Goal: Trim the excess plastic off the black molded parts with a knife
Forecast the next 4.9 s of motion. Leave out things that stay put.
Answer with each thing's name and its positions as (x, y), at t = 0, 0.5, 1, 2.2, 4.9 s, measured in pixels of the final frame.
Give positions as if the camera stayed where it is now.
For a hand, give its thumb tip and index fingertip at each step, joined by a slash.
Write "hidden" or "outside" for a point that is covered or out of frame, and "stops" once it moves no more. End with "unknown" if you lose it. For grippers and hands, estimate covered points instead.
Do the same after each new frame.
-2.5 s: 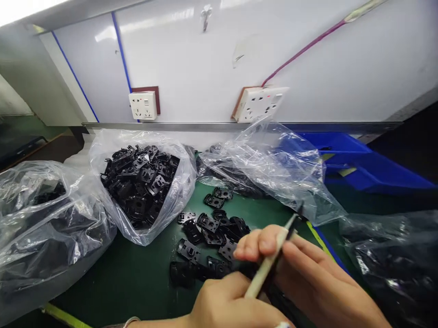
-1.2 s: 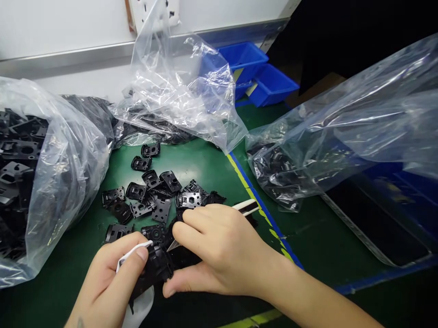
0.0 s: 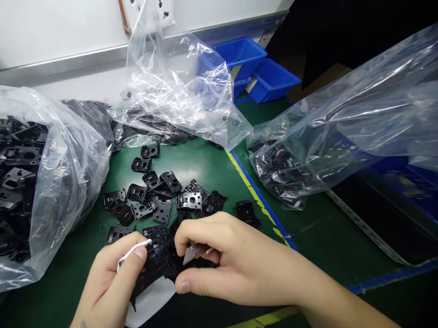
craft knife with cream handle: (193, 252) (203, 214) (210, 204) (190, 248) (218, 249)
white cloth: (151, 301) outside outside (135, 305) hidden
black molded plastic part: (155, 268) (57, 301) hidden hidden hidden
left hand: (151, 239)/(148, 269) (31, 267)/(68, 285) (18, 217)/(26, 188) (121, 228)/(139, 234) unknown
right hand: (172, 289)/(186, 264) (176, 210)/(182, 218) (188, 196)/(183, 203) (162, 257)/(174, 250) (168, 217)/(166, 204)

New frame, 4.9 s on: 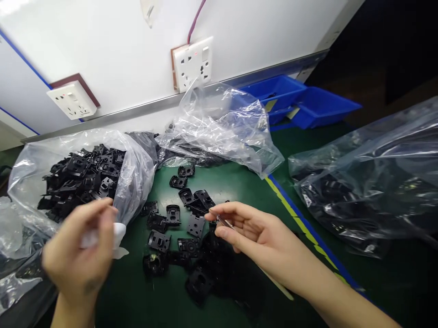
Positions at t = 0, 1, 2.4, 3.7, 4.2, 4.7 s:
craft knife with cream handle: (257, 260) (238, 243) (258, 257) (217, 272) (231, 247) (219, 244)
white cloth: hidden (158, 254) (170, 289) (176, 291) (146, 299) (51, 219)
black molded plastic part: (155, 264) (170, 242) (186, 283) (193, 290) hidden hidden
right hand: (210, 225)/(207, 216) (217, 237)/(225, 249) (190, 302)/(209, 277) (206, 312)/(220, 281) (206, 250)/(215, 249) (209, 244)/(197, 239)

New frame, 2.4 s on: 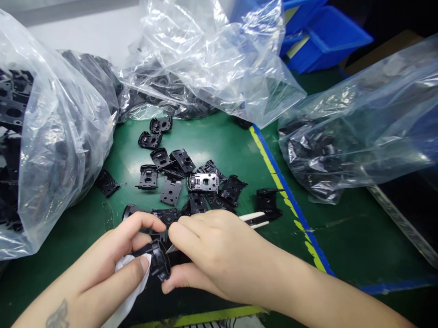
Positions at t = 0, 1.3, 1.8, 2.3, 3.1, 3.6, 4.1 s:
craft knife with cream handle: (241, 223) (192, 250) (215, 222) (199, 221) (219, 243) (209, 258) (213, 250)
white cloth: (130, 284) (138, 286) outside hidden (120, 316) (121, 274) (123, 270)
black molded plastic part: (155, 261) (161, 271) hidden hidden hidden hidden hidden
left hand: (149, 246)/(156, 224) (156, 259)/(166, 224) (81, 320)/(119, 253) unknown
right hand: (157, 290)/(182, 252) (177, 301)/(196, 264) (181, 229)/(193, 225) (185, 225)/(167, 215) (173, 259)/(172, 236) (172, 259)/(187, 269) (173, 256)/(193, 265)

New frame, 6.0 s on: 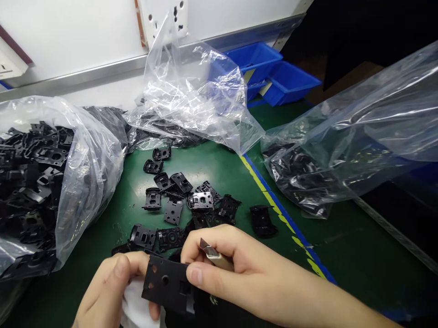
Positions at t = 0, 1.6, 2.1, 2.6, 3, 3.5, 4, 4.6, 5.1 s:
craft knife with cream handle: (216, 256) (201, 257) (207, 257) (212, 257) (213, 252) (214, 246) (208, 264) (205, 261) (201, 278)
white cloth: hidden (129, 324) hidden hidden hidden (97, 316) (128, 315) (107, 284) (125, 288)
black molded plastic part: (168, 284) (160, 283) hidden hidden hidden hidden hidden hidden hidden
black molded plastic part: hidden hidden (97, 295) (97, 295) (129, 259) (119, 284) (154, 279) (153, 282) (154, 285)
right hand: (183, 271)/(195, 282) (163, 278)/(187, 272) unknown

